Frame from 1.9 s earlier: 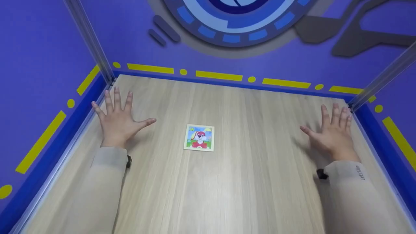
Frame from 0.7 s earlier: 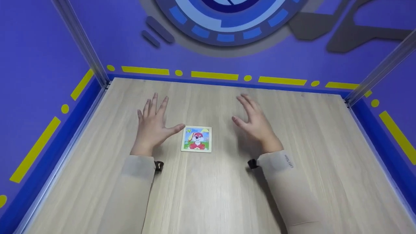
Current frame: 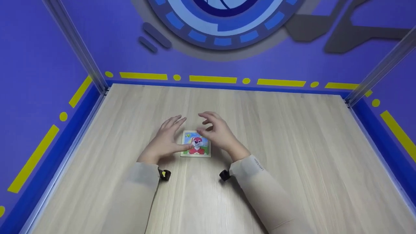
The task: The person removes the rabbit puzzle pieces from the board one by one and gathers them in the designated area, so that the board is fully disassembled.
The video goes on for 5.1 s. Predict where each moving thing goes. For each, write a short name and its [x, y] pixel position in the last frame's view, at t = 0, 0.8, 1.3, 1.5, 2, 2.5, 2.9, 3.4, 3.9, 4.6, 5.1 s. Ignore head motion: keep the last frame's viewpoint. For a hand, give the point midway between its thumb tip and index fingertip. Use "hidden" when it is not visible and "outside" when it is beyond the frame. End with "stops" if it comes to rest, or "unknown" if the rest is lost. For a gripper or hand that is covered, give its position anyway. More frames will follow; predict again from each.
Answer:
blue puzzle piece with green patch: [188, 136] [188, 136] [188, 136] [188, 136] [188, 136] [188, 136] [188, 136] [188, 136] [190, 135] [191, 135] [200, 131]
left hand: [192, 134] [191, 145] stops
right hand: [201, 125] [194, 140] [195, 142] [195, 141] [194, 143] [196, 142] [195, 143] [194, 141] [195, 139] [195, 138] [205, 134]

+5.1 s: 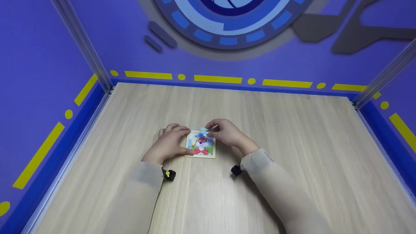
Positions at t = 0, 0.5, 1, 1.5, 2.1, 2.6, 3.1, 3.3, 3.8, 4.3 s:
blue puzzle piece with green patch: [204, 131] [222, 124] [238, 118] [239, 120] stops
right hand: [209, 134] [227, 127] [244, 120] [245, 122] [238, 118] [213, 123] [205, 137] [203, 139] [201, 141] [200, 140]

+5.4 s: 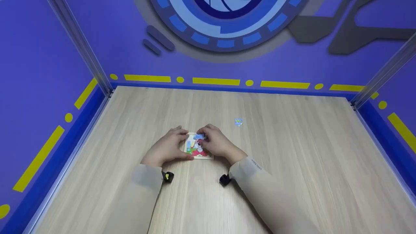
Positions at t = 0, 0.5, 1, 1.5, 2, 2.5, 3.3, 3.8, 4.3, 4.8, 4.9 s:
blue and red puzzle piece: [199, 138] [199, 138] [200, 136] [208, 133] [230, 121] [248, 117] [253, 121] stops
right hand: [200, 140] [200, 139] [201, 137] [211, 135] [232, 124] [251, 118] [256, 122] [256, 122] [245, 119] [221, 119] [217, 120]

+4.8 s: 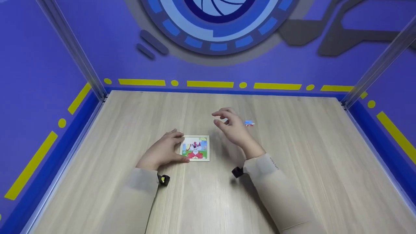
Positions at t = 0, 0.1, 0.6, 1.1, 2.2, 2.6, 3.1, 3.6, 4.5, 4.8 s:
blue and yellow puzzle piece: [203, 140] [203, 140] [203, 140] [203, 140] [203, 141] [204, 141] [203, 142] [202, 138] [236, 123] [247, 121]
right hand: [215, 121] [211, 122] [204, 134] [204, 143] [203, 144] [203, 143] [203, 144] [202, 138] [235, 124] [245, 120]

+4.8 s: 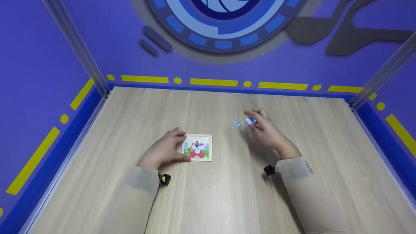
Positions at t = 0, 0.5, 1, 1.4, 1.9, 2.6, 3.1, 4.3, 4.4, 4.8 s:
blue and yellow puzzle piece: [250, 121] [263, 120] [268, 123] stops
right hand: [248, 120] [262, 120] [269, 124] [268, 125] [263, 121] [226, 119] [204, 129] [193, 150] stops

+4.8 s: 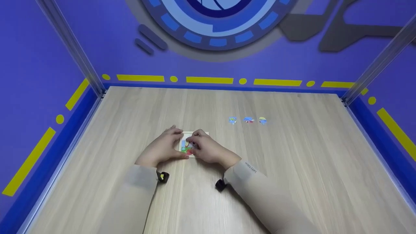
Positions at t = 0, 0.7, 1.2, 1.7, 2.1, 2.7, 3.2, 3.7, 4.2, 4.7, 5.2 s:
light blue puzzle piece with orange stripe: [185, 144] [185, 143] [185, 142] [185, 143] [185, 143] [185, 143] [186, 142] [196, 138] [222, 130] [232, 128] [233, 132]
right hand: [190, 147] [191, 147] [190, 147] [191, 147] [191, 145] [191, 145] [192, 144] [202, 139] [228, 132] [237, 130] [239, 132]

